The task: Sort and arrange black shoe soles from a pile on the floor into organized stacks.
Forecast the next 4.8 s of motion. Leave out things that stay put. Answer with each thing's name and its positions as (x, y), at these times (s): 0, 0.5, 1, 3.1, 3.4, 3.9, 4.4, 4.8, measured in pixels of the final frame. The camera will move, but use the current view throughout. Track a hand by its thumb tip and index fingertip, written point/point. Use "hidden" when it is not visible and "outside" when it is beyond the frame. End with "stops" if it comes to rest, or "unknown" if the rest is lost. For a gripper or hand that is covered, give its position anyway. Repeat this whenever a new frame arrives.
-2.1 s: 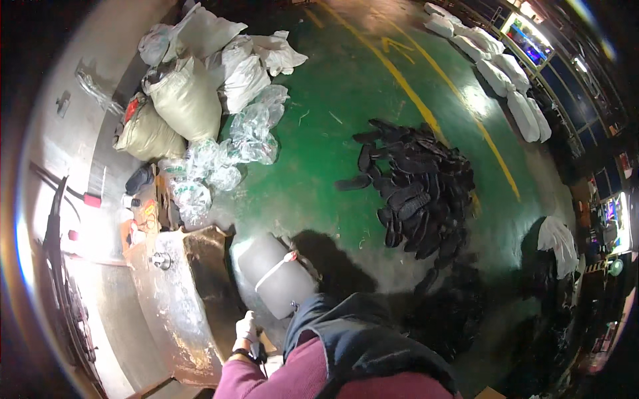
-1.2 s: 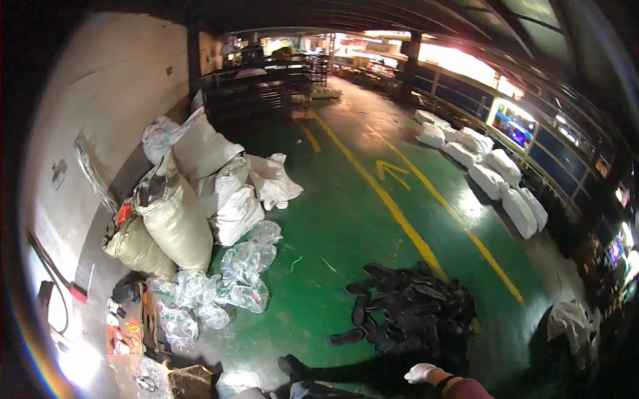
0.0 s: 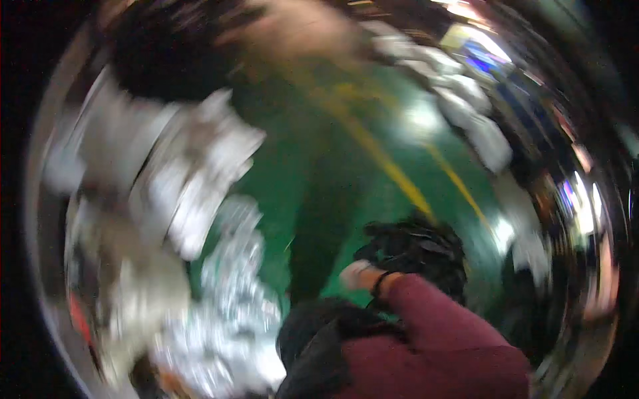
bunch of clear plastic bags: (235, 274) (235, 274) (248, 271) (296, 284) (299, 291) (299, 289) (315, 321) (295, 288)
left hand: (264, 366)/(272, 367) (271, 357)/(278, 352) (272, 287)/(277, 284) (292, 290)/(292, 287) (292, 295)/(290, 289) (293, 297)/(291, 292) (305, 328)/(301, 325) (286, 299)/(284, 294)
right hand: (361, 278)/(363, 275) (293, 241)/(294, 237) (238, 254)/(227, 258) (277, 280)/(280, 279) (294, 287)/(295, 284) (293, 290)/(296, 290) (219, 244)/(216, 237) (284, 286)/(285, 286)

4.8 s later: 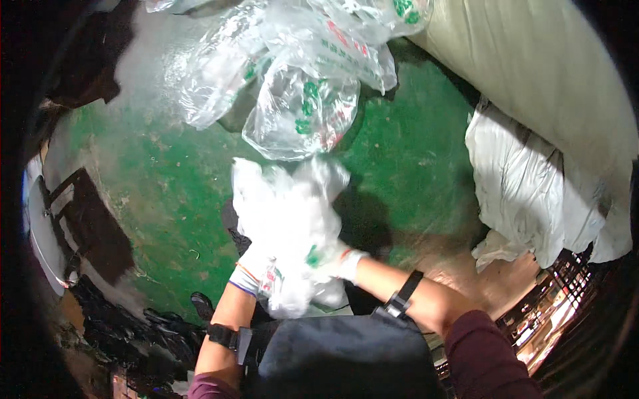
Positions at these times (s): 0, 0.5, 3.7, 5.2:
bunch of clear plastic bags: (290, 229) (282, 225) (148, 135) (178, 65)
left hand: (280, 230)/(290, 222) (260, 227)/(262, 214) (127, 161)/(152, 149) (179, 61)/(211, 30)
right hand: (311, 244)/(309, 239) (321, 131)/(325, 117) (152, 90)/(145, 87) outside

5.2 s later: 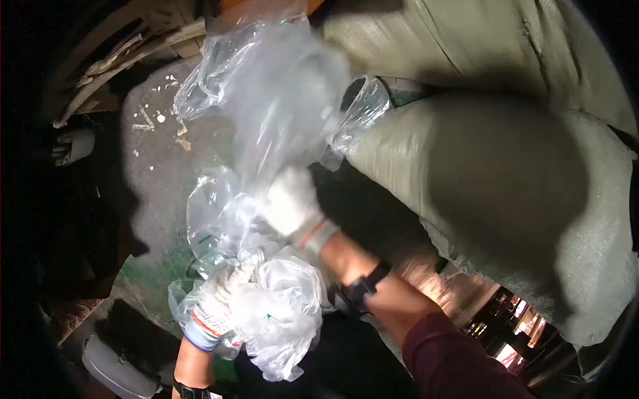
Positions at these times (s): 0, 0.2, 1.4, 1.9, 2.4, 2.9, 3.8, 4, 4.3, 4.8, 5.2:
bunch of clear plastic bags: (262, 299) (240, 292) (256, 256) (252, 251) (253, 248) (258, 252) (262, 235) (241, 256) (246, 208) (271, 187) (215, 346)
left hand: (258, 295)/(257, 258) (250, 308)/(242, 277) (241, 266)/(237, 256) (244, 264)/(236, 250) (241, 274)/(230, 260) (224, 279)/(213, 266) (252, 253)/(240, 243) (234, 277)/(233, 263) (196, 246)/(188, 233) (240, 259)/(234, 249) (224, 398)/(217, 388)
right hand: (266, 175)/(277, 180) (253, 273)/(254, 268) (298, 272)/(300, 271) (269, 188)/(278, 173) (283, 75)/(286, 76) (223, 125)/(207, 94) (271, 261)/(271, 247) (275, 282)/(274, 277) (323, 160)/(326, 162) (247, 196)/(245, 198) outside/(203, 398)

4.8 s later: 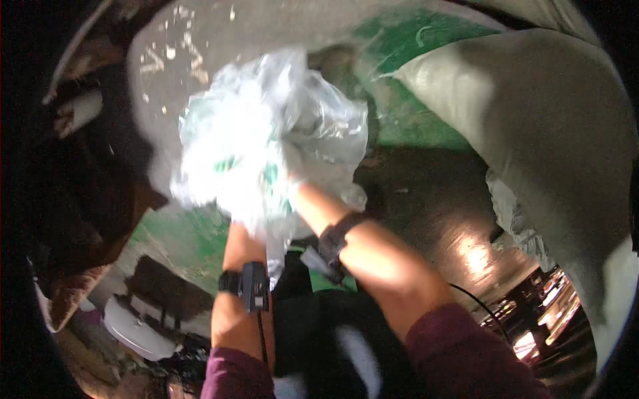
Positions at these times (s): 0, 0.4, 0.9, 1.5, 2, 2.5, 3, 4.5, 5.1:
bunch of clear plastic bags: (262, 145) (201, 337) hidden hidden hidden hidden (598, 224) hidden hidden
large pale green woven sack: (529, 130) (529, 130) (529, 130) (529, 130) (529, 130) (541, 217) (541, 230) (586, 162) (588, 173)
left hand: (232, 231)/(225, 221) (224, 392)/(216, 381) unknown
right hand: (232, 157)/(231, 160) outside unknown

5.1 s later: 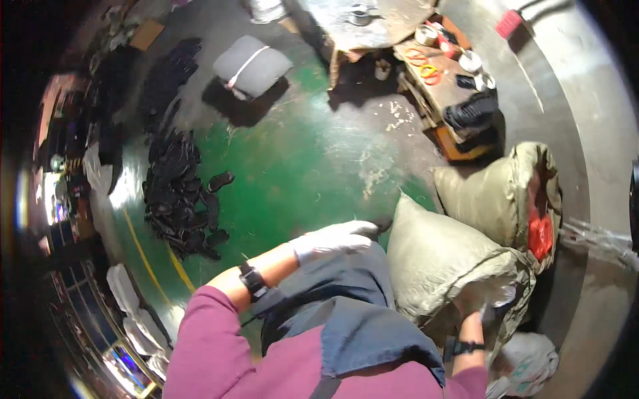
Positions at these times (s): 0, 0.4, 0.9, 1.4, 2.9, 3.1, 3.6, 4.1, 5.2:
left hand: (365, 245)/(370, 232) (231, 265)/(232, 267) (232, 310)/(243, 319) (274, 350)/(277, 349) (194, 352)/(195, 351) (172, 353)/(174, 351) (166, 337)/(170, 335) (141, 332)/(147, 333) (175, 277)/(173, 278)
right hand: (453, 294)/(459, 286) (487, 332)/(502, 313) (357, 260)/(356, 240) (257, 223)/(261, 216) (179, 293)/(187, 294) (181, 304)/(186, 301) (171, 317)/(174, 310) (174, 360)/(174, 354) (241, 327)/(242, 328)

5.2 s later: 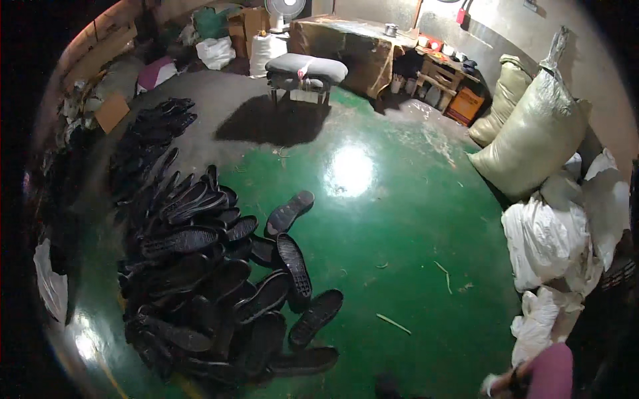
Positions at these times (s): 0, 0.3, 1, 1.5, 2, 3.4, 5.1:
black shoe sole: (316, 318) (316, 318) (316, 318) (316, 318) (316, 318) (316, 318) (358, 286)
left hand: outside (314, 329)/(313, 317) (330, 324)/(325, 310) (330, 324)/(326, 310) (329, 324)/(325, 310) (331, 323)/(326, 307) (343, 291)/(333, 278)
right hand: outside (369, 297)/(371, 286) (349, 307)/(349, 292) (352, 307)/(352, 295) (352, 307)/(352, 294) (357, 298)/(358, 285) (409, 304)/(394, 297)

